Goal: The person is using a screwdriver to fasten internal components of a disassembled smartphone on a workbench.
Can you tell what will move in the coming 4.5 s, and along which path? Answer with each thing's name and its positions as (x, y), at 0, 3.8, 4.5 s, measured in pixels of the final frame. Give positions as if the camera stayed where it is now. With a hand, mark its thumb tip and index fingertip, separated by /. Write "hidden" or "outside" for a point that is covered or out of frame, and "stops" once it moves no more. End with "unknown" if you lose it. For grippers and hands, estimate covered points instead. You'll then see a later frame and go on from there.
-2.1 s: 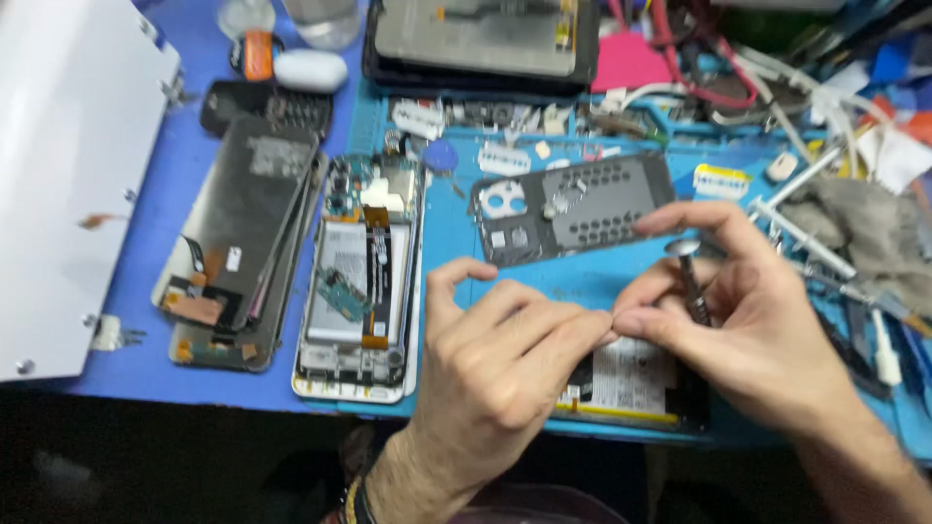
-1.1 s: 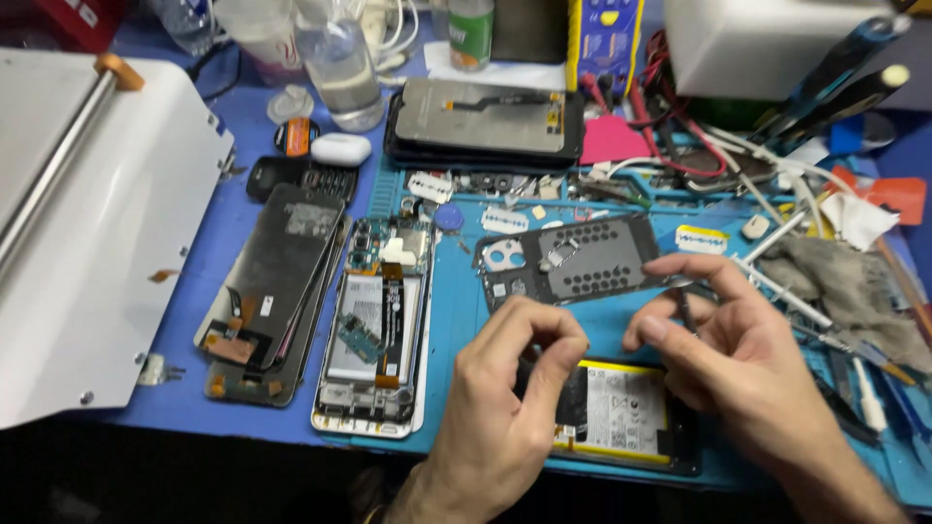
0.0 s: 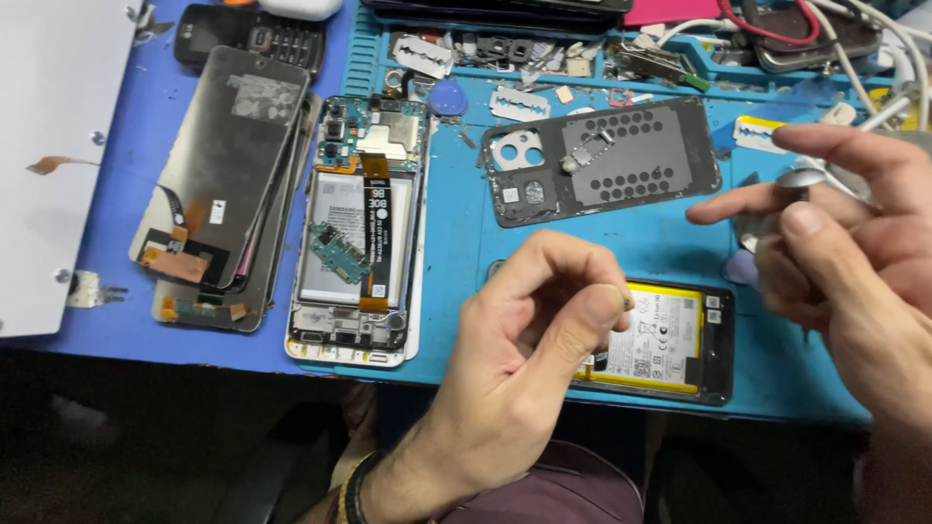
black precision screwdriver: (802, 255) (730, 268) (730, 268)
thin syringe-like needle tool with orange collar: hidden (719, 342) (704, 381)
tiny screw: (628, 303) (646, 289) (646, 290)
left hand: (613, 304)/(620, 298) (631, 290)/(630, 282) (627, 294)/(628, 285)
right hand: (801, 216)/(802, 126) (709, 356)/(764, 365) (647, 407)/(672, 409)

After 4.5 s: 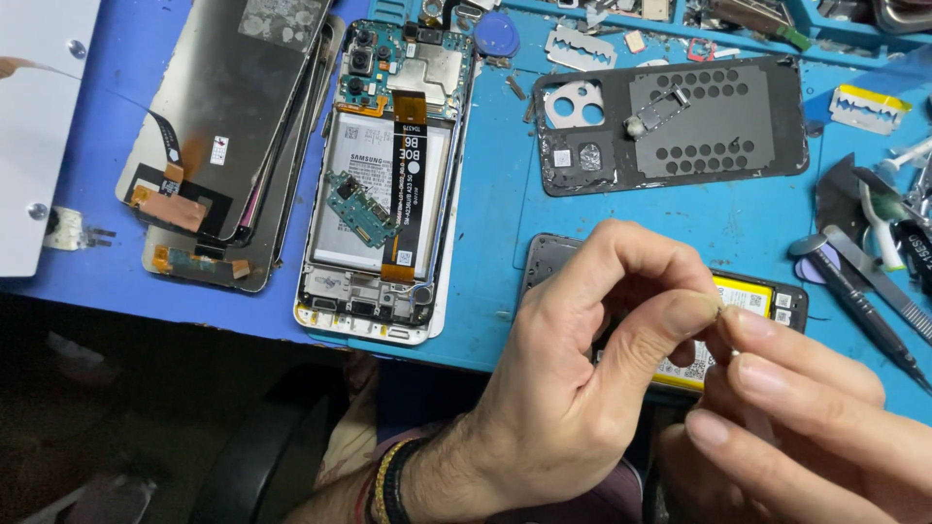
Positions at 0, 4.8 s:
tiny screw: (722, 310) (747, 333)
left hand: (696, 312)/(697, 300) (722, 333)/(717, 320)

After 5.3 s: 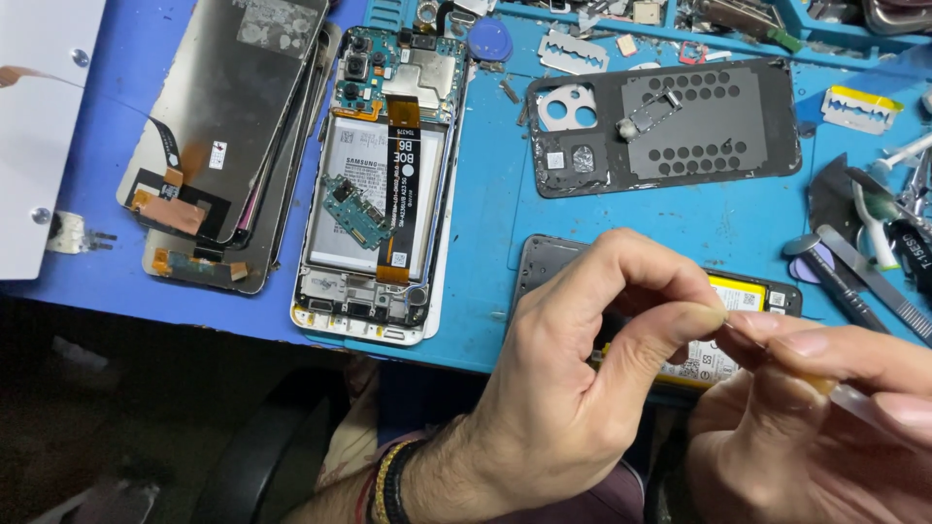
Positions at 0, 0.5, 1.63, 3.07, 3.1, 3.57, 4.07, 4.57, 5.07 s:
thin syringe-like needle tool with orange collar: hidden (833, 415) (768, 425) hidden hidden hidden hidden (820, 397) (820, 398)
tiny screw: (727, 319) (729, 332) (726, 327) (725, 314) (726, 311) (730, 304) (722, 294) stops
left hand: (704, 318)/(699, 306) (707, 332)/(701, 319) (698, 328)/(705, 314) (700, 318)/(703, 302) (699, 316)/(701, 300) (701, 316)/(707, 293) (697, 309)/(698, 282) stops

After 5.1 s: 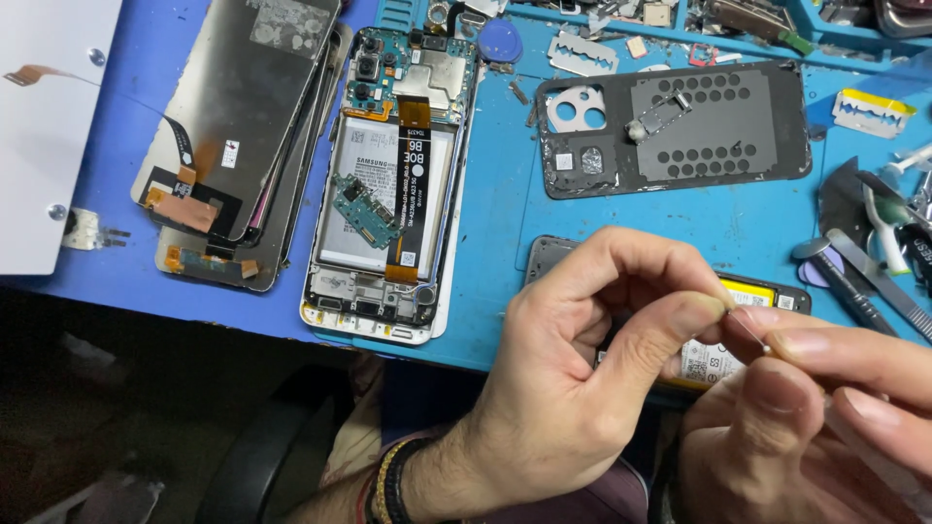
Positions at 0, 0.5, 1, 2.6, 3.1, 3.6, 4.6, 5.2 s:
thin syringe-like needle tool with orange collar: (830, 408) (799, 427) (786, 436) hidden hidden (833, 420) (771, 433) (782, 424)
tiny screw: (727, 307) (728, 305) (732, 310) (730, 310) (736, 310) (729, 313) (736, 313) (740, 328)
left hand: (704, 321)/(708, 293) (701, 319)/(705, 290) (704, 324)/(710, 297) (703, 317)/(709, 290) (711, 318)/(717, 295) (698, 315)/(712, 295) (702, 330)/(715, 299) (711, 336)/(719, 313)
right hand: (797, 407)/(874, 407) (766, 385)/(780, 394) (768, 394)/(801, 409) unknown

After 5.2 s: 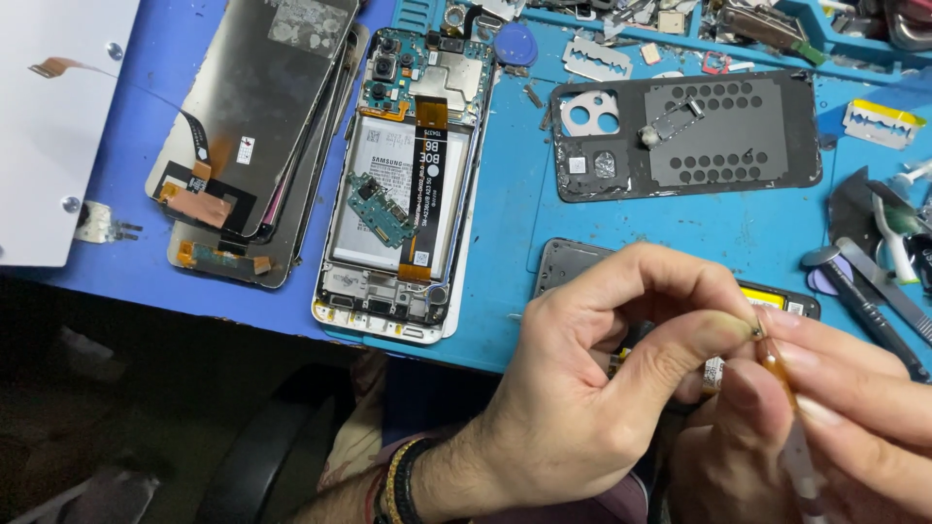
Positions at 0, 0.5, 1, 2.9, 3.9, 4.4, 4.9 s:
black precision screwdriver: (865, 307) (865, 307) (865, 307) hidden (750, 479) (744, 485) (750, 468)
thin syringe-like needle tool with orange collar: (792, 429) (849, 416) outside hidden hidden hidden hidden
tiny screw: (757, 332) (750, 317) (748, 304) (642, 392) (620, 388) (621, 391) (627, 382)
left hand: (728, 339)/(736, 317) (720, 328)/(736, 310) (724, 313)/(731, 297) (622, 401)/(629, 379) (597, 399)/(612, 383) (598, 400)/(614, 383) (605, 399)/(610, 377)
right hand: (775, 385)/(768, 349) (803, 387)/(866, 388) (922, 353)/outside unknown

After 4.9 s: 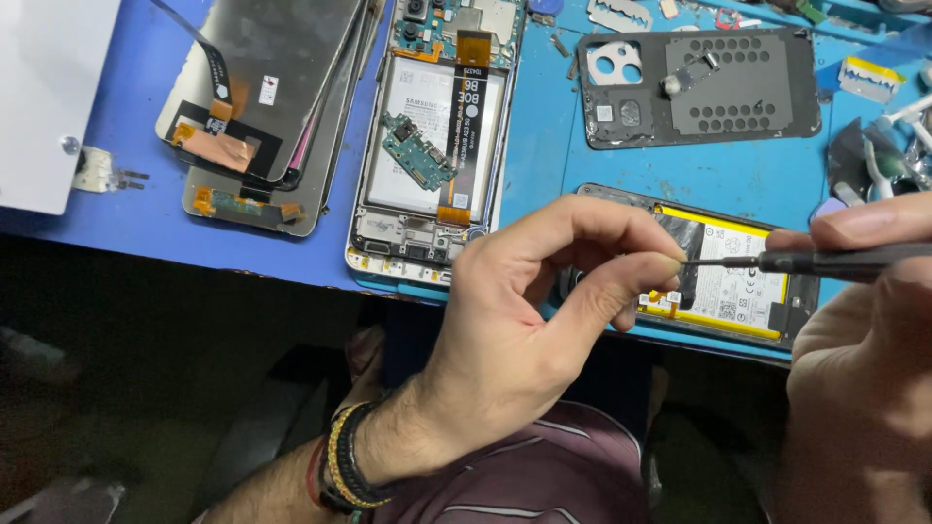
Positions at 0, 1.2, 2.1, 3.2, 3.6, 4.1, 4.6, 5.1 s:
black precision screwdriver: (845, 262) (735, 293) (717, 286) (703, 264) (704, 277) (707, 285) (718, 304) (710, 295)
tiny screw: (683, 263) (596, 298) hidden hidden hidden hidden hidden hidden
left hand: (663, 281)/(665, 262) (584, 308)/(578, 296) (575, 306)/(572, 282) (572, 308)/(557, 304) (554, 309)/(565, 313) stops
right hand: (931, 260)/(851, 244) (706, 263)/(701, 263) (704, 264)/(704, 254) (684, 287)/(691, 215) (708, 264)/(686, 239) (665, 289)/(664, 301) (639, 303)/(655, 297) (655, 289)/(647, 246)

